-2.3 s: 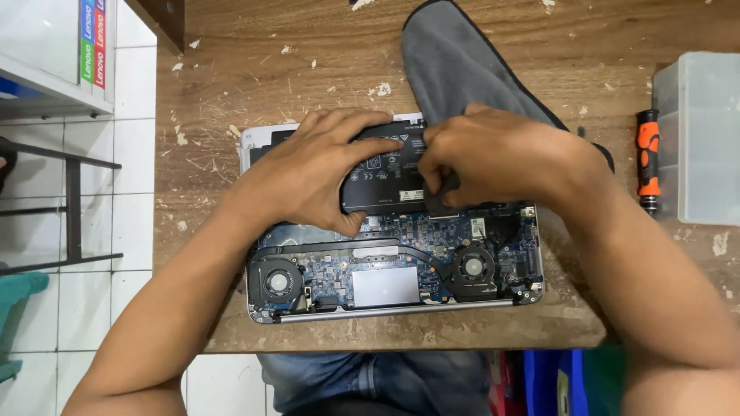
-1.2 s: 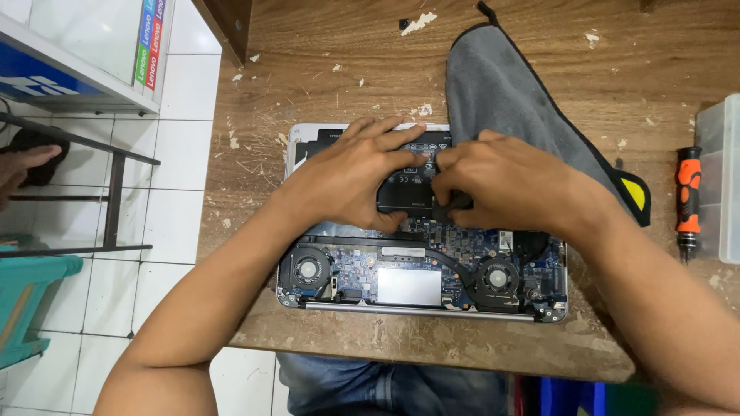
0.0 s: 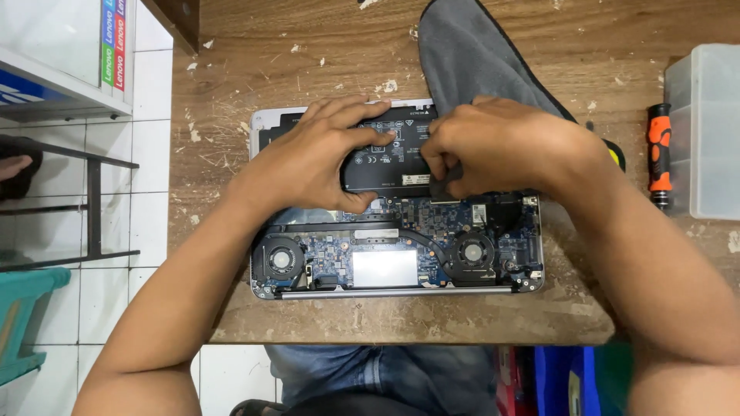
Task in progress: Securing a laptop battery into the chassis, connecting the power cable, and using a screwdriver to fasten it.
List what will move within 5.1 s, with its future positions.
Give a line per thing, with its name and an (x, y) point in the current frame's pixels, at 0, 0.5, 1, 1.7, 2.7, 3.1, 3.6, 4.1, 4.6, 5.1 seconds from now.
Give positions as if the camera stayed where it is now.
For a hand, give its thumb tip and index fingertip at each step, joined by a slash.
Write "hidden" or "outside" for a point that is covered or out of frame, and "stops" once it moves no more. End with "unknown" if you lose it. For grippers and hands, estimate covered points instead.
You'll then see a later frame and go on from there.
gray microfiber cloth with yellow underside: (486, 69) (489, 76) (496, 77) (501, 75) (462, 83) (450, 107) (435, 106) (465, 90) (489, 86) (499, 87)
left hand: (366, 201)/(392, 139) (379, 199)/(393, 138) (365, 200)/(395, 142) (367, 199)/(395, 140) (358, 199)/(383, 148) (339, 199)/(382, 132) (329, 196)/(383, 127) (319, 201)/(381, 134) (325, 205)/(387, 132) (339, 203)/(390, 135)
right hand: (458, 192)/(452, 184) (449, 190)/(437, 187) (452, 193)/(448, 190) (469, 192)/(465, 188) (430, 198)/(426, 185) (369, 193)/(364, 178) (368, 199)/(362, 188) (417, 199)/(419, 189) (447, 193)/(449, 190) (460, 192)/(459, 186)

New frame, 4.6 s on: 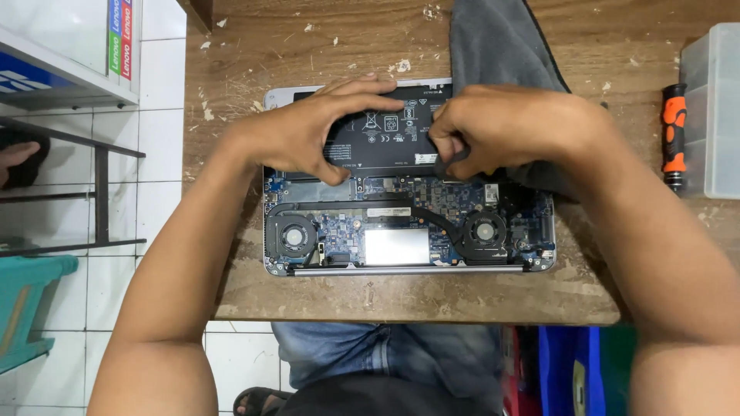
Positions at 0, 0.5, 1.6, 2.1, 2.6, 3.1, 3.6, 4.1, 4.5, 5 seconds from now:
gray microfiber cloth with yellow underside: (506, 60) (517, 62) (522, 68) (525, 70) (539, 74) (532, 79) (536, 63) (533, 68) (522, 82) (541, 71)
left hand: (339, 182)/(402, 107) (353, 180)/(405, 110) (388, 176)/(414, 112) (393, 177)/(417, 113) (383, 180)/(416, 115) (389, 182)/(419, 116) (372, 183)/(415, 125) (364, 185)/(410, 124) (376, 182)/(409, 123) (394, 167)/(409, 118)
right hand: (461, 171)/(464, 167) (473, 170)/(473, 164) (463, 180)/(459, 167) (461, 179)/(460, 168) (468, 174)/(461, 166) (438, 180)/(434, 169) (484, 175)/(478, 168) (448, 173)/(452, 160) (418, 168)/(425, 157) (444, 165)/(447, 156)

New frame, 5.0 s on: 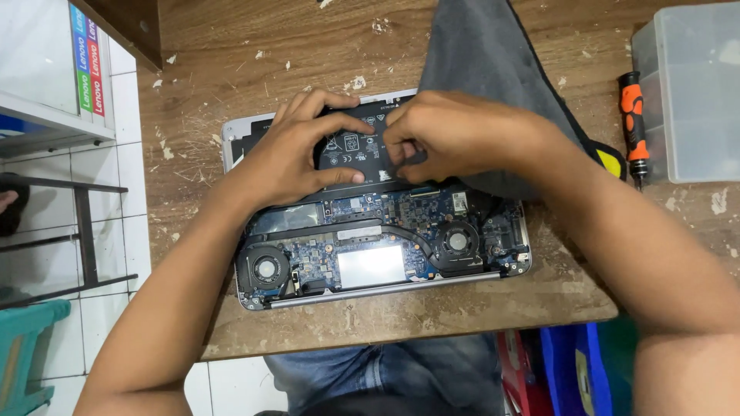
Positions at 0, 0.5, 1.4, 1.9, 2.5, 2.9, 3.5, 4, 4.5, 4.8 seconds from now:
gray microfiber cloth with yellow underside: (491, 75) (464, 75) (440, 85) (441, 96) (478, 70) (483, 63) (518, 45) (518, 59) (530, 59) (531, 52)
left hand: (360, 186)/(369, 135) (345, 130)/(363, 126) (341, 128)/(360, 128) (343, 129)/(358, 128) (345, 131)/(360, 126) (349, 134)/(361, 125) (352, 137)/(363, 125) (362, 159)/(367, 127) (369, 171)/(376, 125) (366, 173)/(371, 125)
right hand: (410, 177)/(412, 169) (400, 184)/(398, 180) (365, 196)/(362, 192) (359, 196)/(362, 195) (413, 189)/(414, 183) (412, 183)/(410, 175) (457, 157)/(453, 159) (475, 165)/(461, 175) (490, 168)/(480, 171) (426, 131)/(421, 124)

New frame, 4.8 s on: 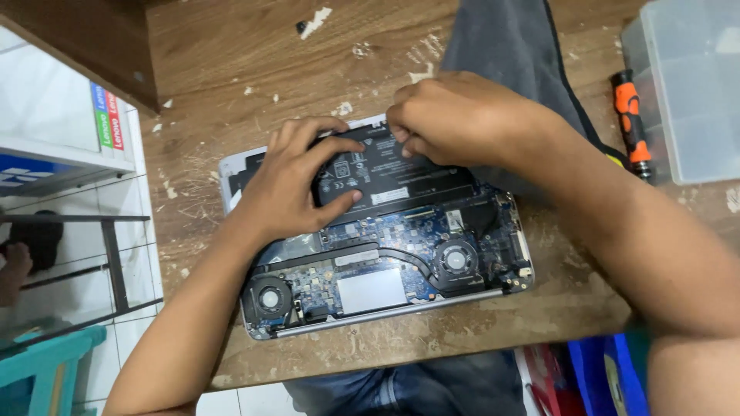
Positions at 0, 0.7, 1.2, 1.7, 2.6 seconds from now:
gray microfiber cloth with yellow underside: (515, 64) (515, 57) (507, 58) (461, 92) (426, 86)
left hand: (359, 198)/(361, 151) (364, 204)/(364, 151) (365, 202)/(363, 146) (362, 197)/(356, 144) (309, 152)/(324, 112)
right hand: (417, 150)/(412, 143) (406, 128)/(415, 123) (409, 133)/(418, 126) (362, 175)/(360, 169) (350, 177)/(343, 167)

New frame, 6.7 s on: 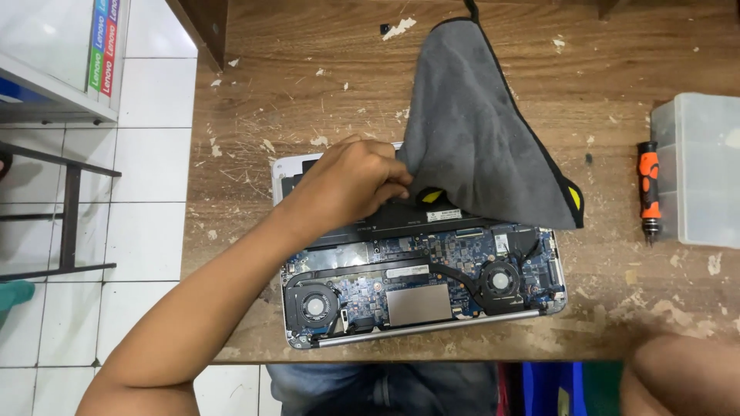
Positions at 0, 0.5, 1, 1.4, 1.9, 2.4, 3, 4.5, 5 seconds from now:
gray microfiber cloth with yellow underside: (476, 139) (480, 119) (470, 122) (424, 129) (391, 160) (421, 152) (456, 132) (480, 139) (480, 139)
left hand: (401, 195)/(403, 191) (391, 127)/(398, 129) (368, 100)/(384, 118) (334, 73)/(363, 91) (345, 82)/(367, 97) (380, 118)/(386, 126) (391, 145)/(393, 153) (405, 204)/(402, 193) (397, 199)/(392, 190)

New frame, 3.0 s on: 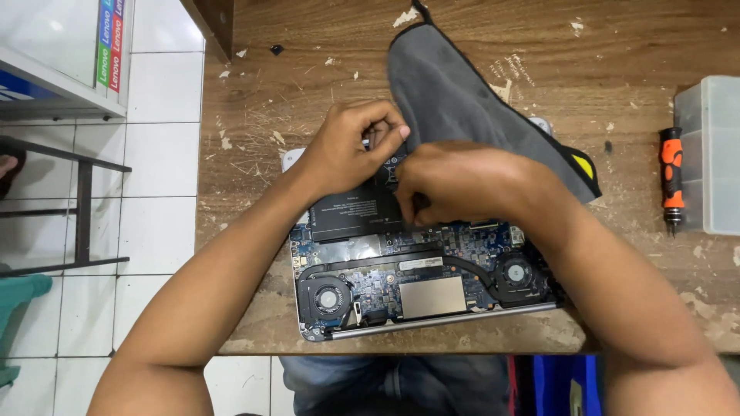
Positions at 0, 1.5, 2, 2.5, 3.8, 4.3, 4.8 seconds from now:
gray microfiber cloth with yellow underside: (468, 116) (494, 122) (494, 122) (494, 122) (513, 101) (534, 77) (551, 78)
left hand: (401, 130)/(403, 138) (416, 191)/(413, 179) (408, 186)/(403, 177) (416, 203)/(414, 192) (394, 137)/(376, 143) (393, 141)/(380, 148) (394, 143)/(381, 149)
right hand: (419, 225)/(416, 223) (537, 168)/(521, 154) unknown

